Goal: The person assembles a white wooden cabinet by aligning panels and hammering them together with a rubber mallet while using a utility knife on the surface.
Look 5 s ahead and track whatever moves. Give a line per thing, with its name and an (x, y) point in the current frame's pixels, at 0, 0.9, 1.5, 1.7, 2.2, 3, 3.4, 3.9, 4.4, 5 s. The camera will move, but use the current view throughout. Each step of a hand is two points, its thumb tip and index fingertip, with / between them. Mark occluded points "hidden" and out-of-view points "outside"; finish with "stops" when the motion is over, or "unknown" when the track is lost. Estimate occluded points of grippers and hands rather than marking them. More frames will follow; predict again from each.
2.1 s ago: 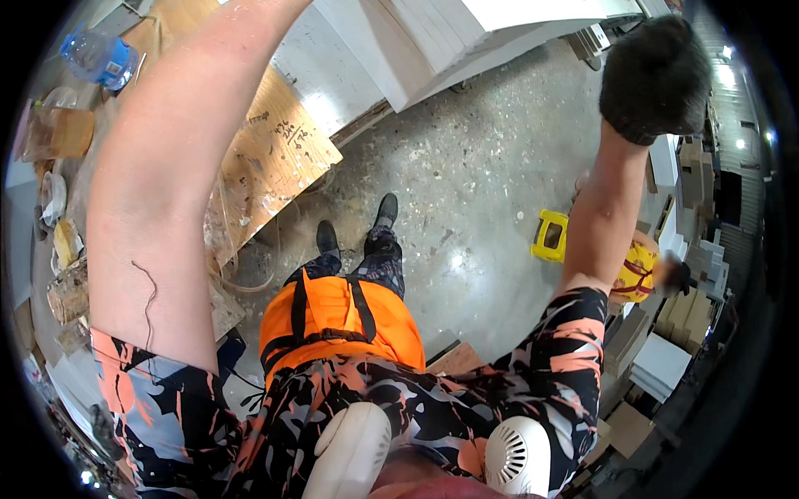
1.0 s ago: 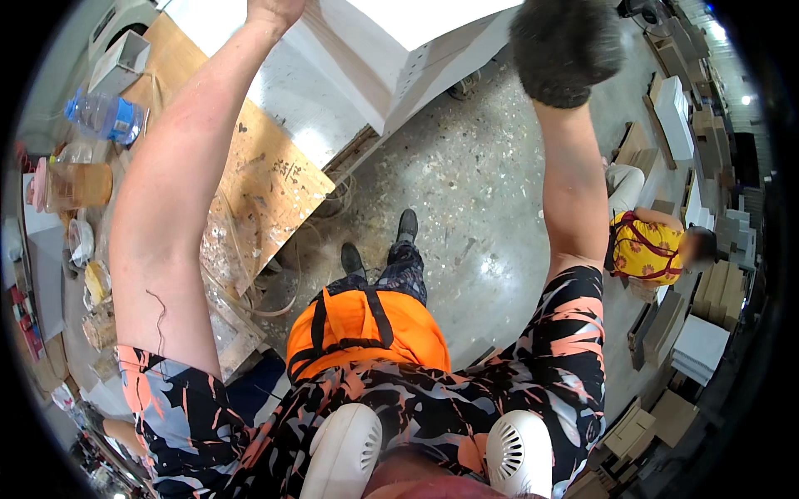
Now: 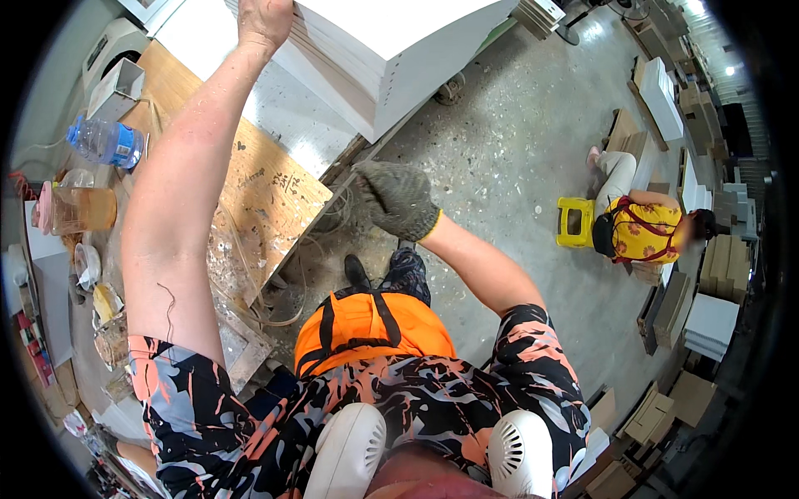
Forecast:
yellow utility knife: hidden outside outside outside outside (500, 106) (484, 128) (486, 122) hidden hidden
stack of white panels: (381, 52) (369, 20) (372, 26) (375, 27) (377, 30) (384, 38) (384, 38) (384, 38) (384, 38) (367, 41)
left hand: outside (354, 23)/(335, 47) (349, 21)/(337, 44) (347, 24)/(338, 44) (347, 25)/(335, 49) (347, 140)/(342, 130) (376, 119)/(362, 119) (368, 119)/(347, 114) (389, 118)/(360, 108) (385, 112)/(361, 110)
right hand: (362, 188)/(358, 172) outside outside outside outside (492, 116)/(489, 121) (477, 138)/(472, 143) (482, 135)/(477, 131) (498, 58)/(503, 40) (470, 41)/(473, 34)

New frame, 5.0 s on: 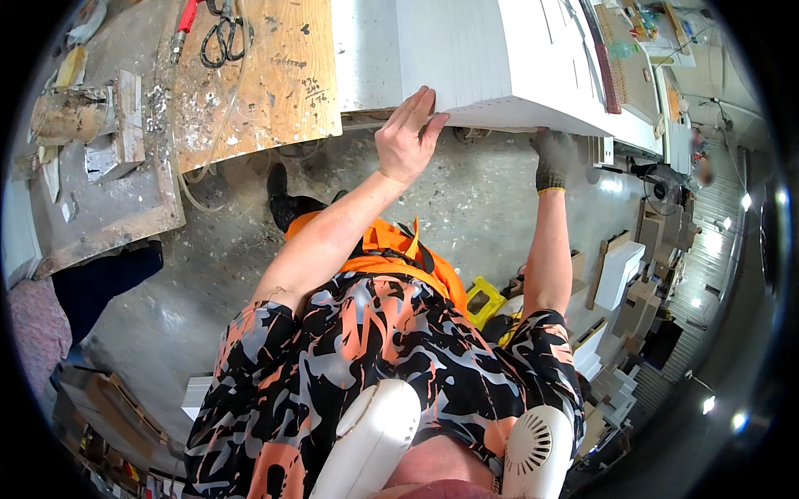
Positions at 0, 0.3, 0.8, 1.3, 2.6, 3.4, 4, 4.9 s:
yellow utility knife: hidden hidden hidden hidden (525, 33) (539, 63) hidden hidden
red rubber mallet: (599, 56) (599, 56) (599, 56) (599, 56) (599, 56) (509, 125) (426, 191) (407, 154)
stack of white panels: (499, 62) (506, 74) (502, 71) (501, 72) (469, 76) stops
left hand: (445, 114)/(429, 94) (439, 115)/(428, 96) (443, 111)/(430, 94) (442, 113)/(433, 96) (423, 82)/(414, 55) (530, 2)/outside (532, 7)/outside (536, 7)/outside
right hand: (540, 123)/(545, 120) (530, 128)/(537, 128) (528, 125)/(540, 124) (528, 127)/(541, 127) (542, 60)/(543, 47) (591, 45)/(594, 49) (410, 178)/(416, 175) (397, 140)/(391, 146)

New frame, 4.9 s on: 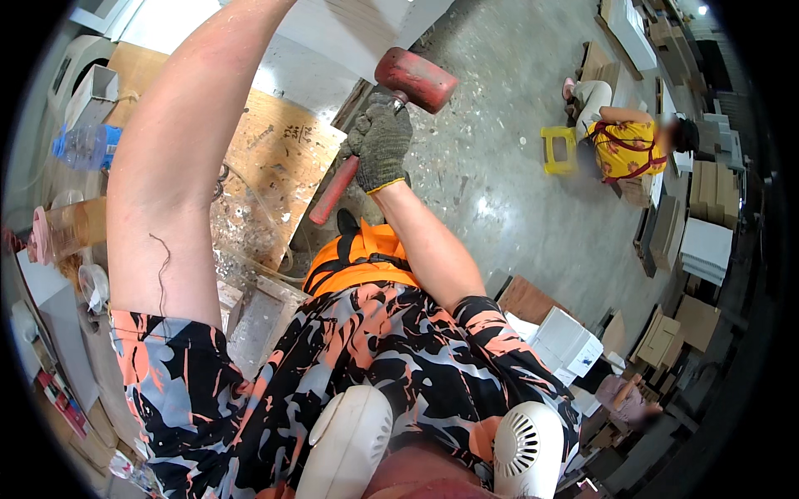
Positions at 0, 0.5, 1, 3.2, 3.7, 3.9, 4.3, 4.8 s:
red rubber mallet: (397, 104) (387, 106) (398, 109) (383, 112) stops
right hand: (381, 103)/(381, 110) (368, 110)/(372, 114) (376, 105)/(374, 113) (365, 116)/(362, 121) (357, 115)/(354, 122) (364, 113)/(359, 121) (359, 115)/(357, 120) (368, 114)/(366, 121)

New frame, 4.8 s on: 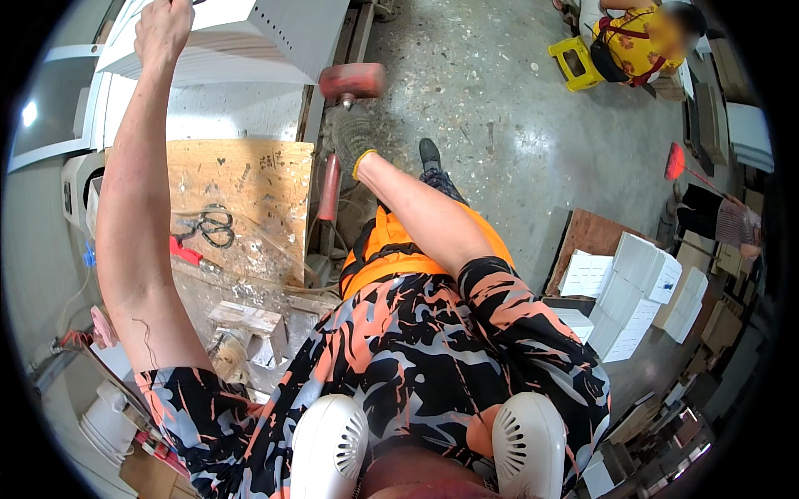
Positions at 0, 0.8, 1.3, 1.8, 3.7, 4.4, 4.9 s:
red rubber mallet: (346, 104) (354, 90) (365, 98) (304, 124) (329, 83) (345, 84) (332, 82)
right hand: (335, 111)/(334, 118) (339, 94)/(340, 101) (352, 107)/(354, 113) (329, 139)/(317, 117) (325, 86)/(324, 83) (326, 98)/(328, 101) (314, 100)/(316, 102)

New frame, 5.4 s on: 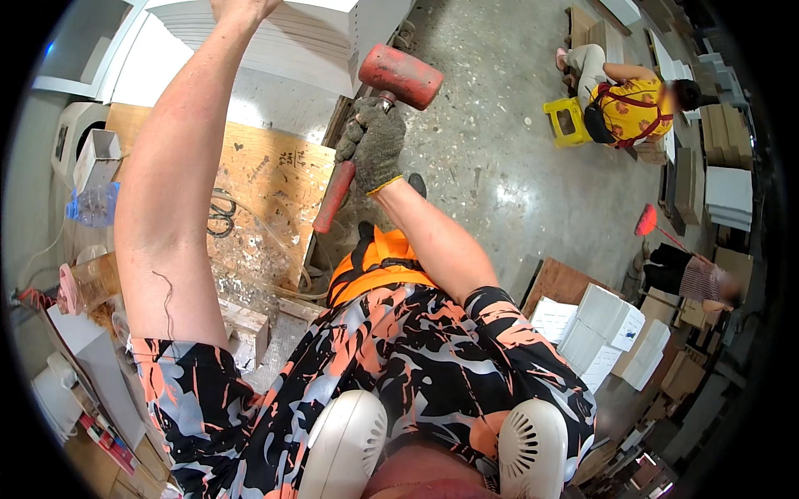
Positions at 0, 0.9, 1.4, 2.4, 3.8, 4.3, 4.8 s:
red rubber mallet: (386, 101) (392, 88) (392, 76) (392, 72) (391, 91) (386, 88) (391, 76)
right hand: (362, 112)/(362, 110) (361, 97)/(365, 99) (362, 89)/(365, 85) (363, 92)/(367, 83) (364, 102)/(367, 101) (357, 102)/(361, 98) (362, 90)/(366, 84)

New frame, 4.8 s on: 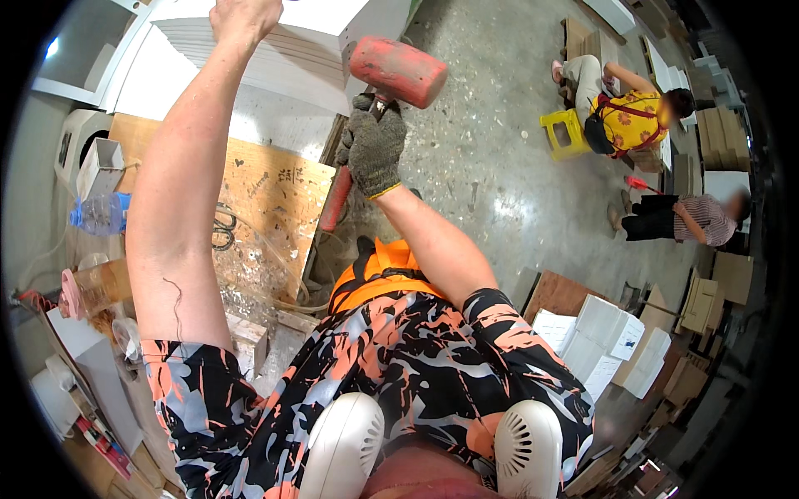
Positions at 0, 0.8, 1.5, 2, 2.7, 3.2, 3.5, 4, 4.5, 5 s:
yellow utility knife: hidden hidden hidden hidden (365, 129) (351, 96) hidden hidden hidden (350, 72)
red rubber mallet: (382, 99) (256, 147) (211, 185) stops
left hand: outside outside outside outside outside/(269, 2) outside outside outside outside outside
right hand: (357, 110)/(361, 104) (264, 174)/(266, 152) outside outside (373, 128)/(375, 122) (376, 90)/(358, 82) (375, 69)/(362, 59) (384, 63)/(367, 50) (413, 24)/(399, 1) (382, 75)/(371, 64)

